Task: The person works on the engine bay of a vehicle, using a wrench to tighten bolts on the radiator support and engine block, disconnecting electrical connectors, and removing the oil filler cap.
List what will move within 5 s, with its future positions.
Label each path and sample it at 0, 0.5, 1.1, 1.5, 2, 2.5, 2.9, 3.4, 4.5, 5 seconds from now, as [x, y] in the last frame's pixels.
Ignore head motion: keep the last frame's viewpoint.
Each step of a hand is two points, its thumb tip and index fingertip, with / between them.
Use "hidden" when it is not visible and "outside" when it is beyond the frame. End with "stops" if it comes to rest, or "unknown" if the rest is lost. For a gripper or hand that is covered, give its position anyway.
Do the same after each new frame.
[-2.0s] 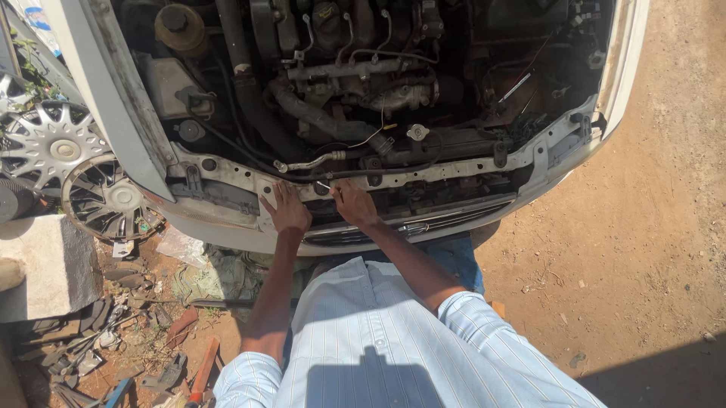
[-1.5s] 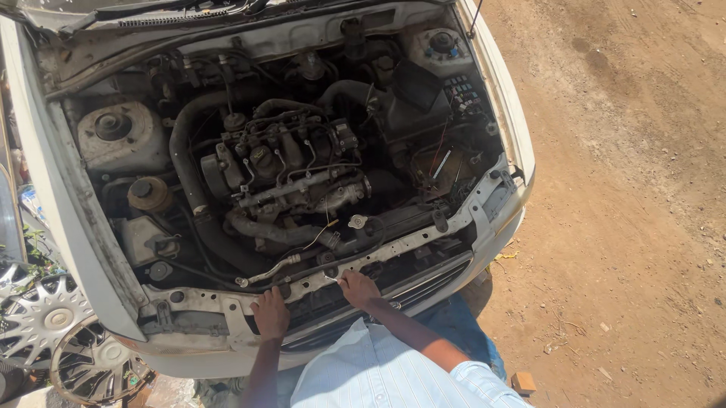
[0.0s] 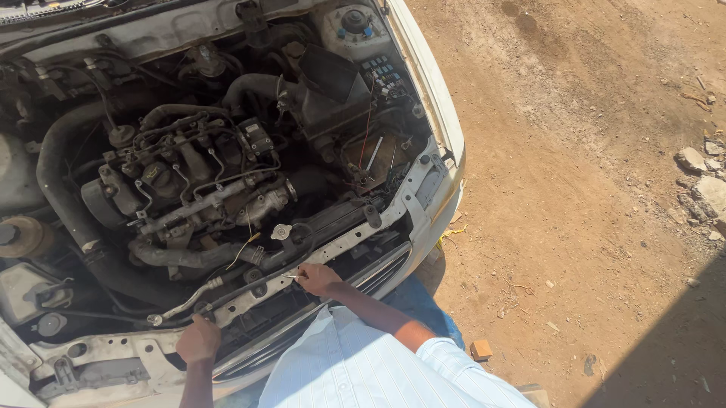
silver combination wrench: [297, 279] [296, 288] [307, 285] [309, 286] [309, 285] [316, 289] [318, 286] [323, 286] [331, 282] [354, 289]
left hand: [208, 315]/[201, 320] [207, 308]/[206, 321] [209, 302]/[212, 316] [215, 307]/[208, 310] [215, 303]/[213, 317] [220, 309]/[212, 311] [218, 309]/[209, 304] [219, 305]/[202, 301] [216, 310]/[201, 300] [265, 295]/[260, 280]
right hand: [298, 280]/[302, 280] [298, 289]/[305, 287] [309, 283]/[317, 288] [311, 282]/[320, 289] [311, 282]/[320, 289] [315, 283]/[323, 290] [319, 283]/[327, 288] [324, 282]/[332, 287] [332, 279]/[334, 282] [355, 286]/[358, 288]

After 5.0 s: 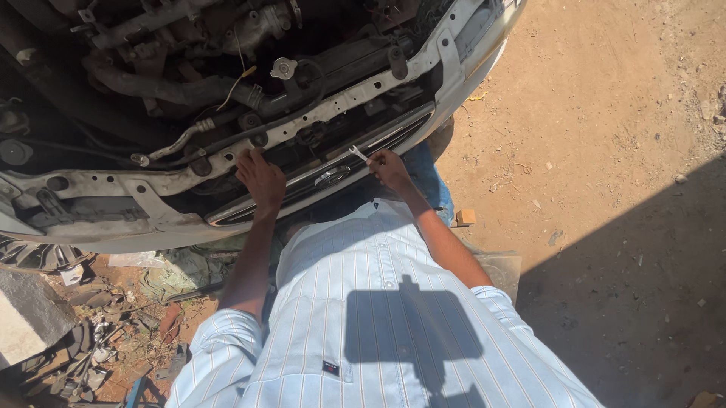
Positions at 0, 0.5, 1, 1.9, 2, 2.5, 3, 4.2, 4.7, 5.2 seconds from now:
silver combination wrench: [366, 161] [396, 117] [359, 96] outside outside outside outside outside outside outside
left hand: [268, 163]/[260, 146] [275, 163]/[265, 160] [226, 175]/[237, 186] [220, 178]/[234, 178] [222, 178]/[236, 175] [217, 173]/[235, 170] [214, 174]/[235, 167] [210, 173]/[232, 168] stops
right hand: [368, 159]/[371, 160] [395, 117]/[397, 119] [360, 94]/[357, 96] outside outside outside outside outside outside outside

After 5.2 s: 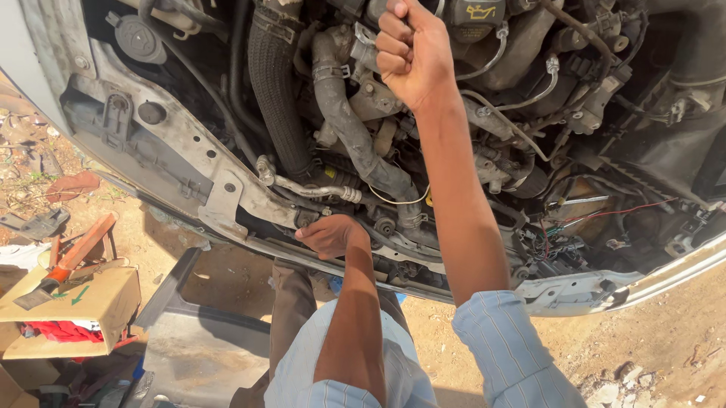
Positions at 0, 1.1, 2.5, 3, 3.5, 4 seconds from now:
silver combination wrench: [406, 6] outside [411, 2] [405, 1] [415, 14] [422, 27]
right hand: [405, 1]/[407, 24] outside/[387, 13] [412, 4]/[392, 24] [406, 6]/[381, 17] [416, 19]/[394, 29] [413, 13]/[418, 23]

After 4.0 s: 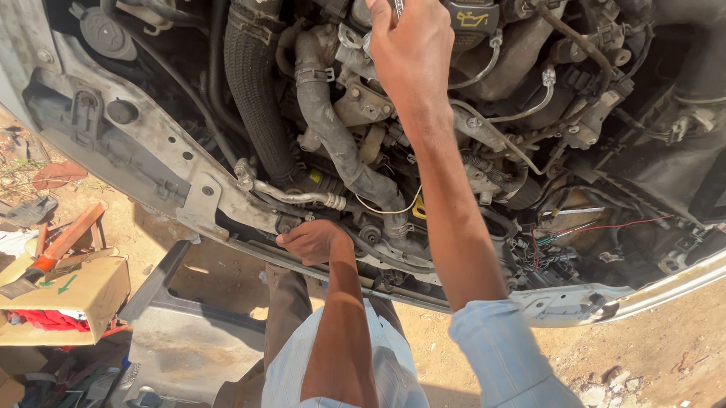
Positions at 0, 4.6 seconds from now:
right hand: outside/[395, 3] [413, 29]/outside

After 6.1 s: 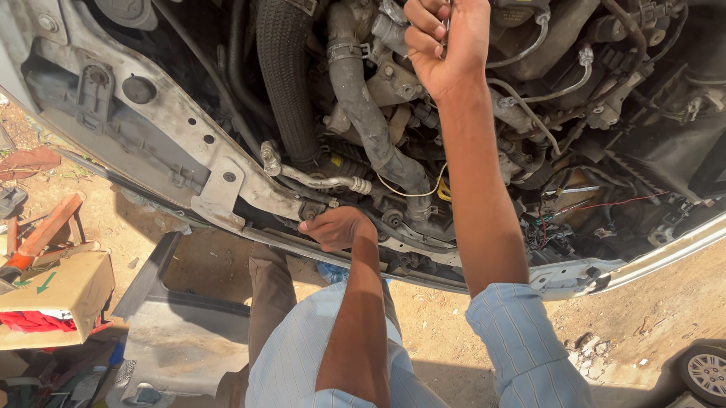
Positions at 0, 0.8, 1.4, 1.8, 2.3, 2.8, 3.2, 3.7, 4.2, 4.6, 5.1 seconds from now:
silver combination wrench: [446, 16] outside hidden hidden hidden hidden hidden [448, 207] [440, 118] [417, 117] [459, 120]
left hand: [298, 228]/[319, 220] [304, 227]/[330, 216] [299, 218]/[314, 210] [298, 218]/[310, 210] [298, 220]/[316, 211] [297, 218]/[312, 209] [290, 222]/[295, 213] [295, 222]/[301, 210] [296, 220]/[303, 212] [295, 219]/[307, 212] [297, 219]/[309, 211]
right hand: outside/[457, 13] outside/[449, 6] outside/[441, 3] outside/[430, 12] outside/[427, 4] outside outside [451, 208]/[435, 219] [437, 127]/[425, 137] [417, 125]/[409, 131] [450, 126]/[444, 128]

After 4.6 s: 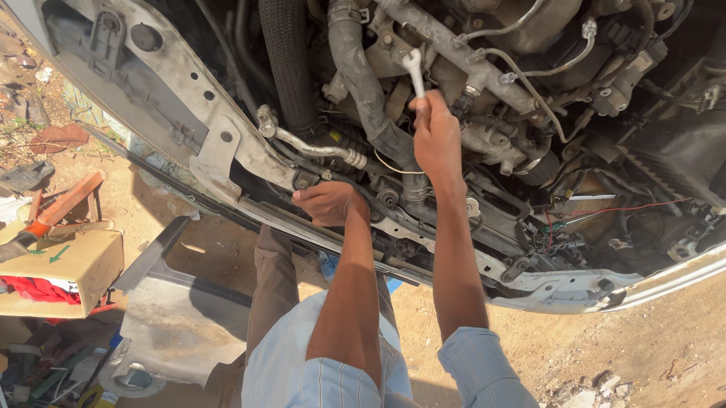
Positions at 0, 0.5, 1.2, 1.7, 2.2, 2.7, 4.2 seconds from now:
silver combination wrench: [422, 96] [464, 101] [449, 103] [425, 93] [425, 91] [426, 99] [440, 98]
right hand: [420, 104]/[413, 111] [454, 107]/[449, 109] [450, 116]/[442, 96] [428, 97]/[417, 98] [424, 94]/[411, 98] [421, 97]/[417, 94] [438, 92]/[427, 109]

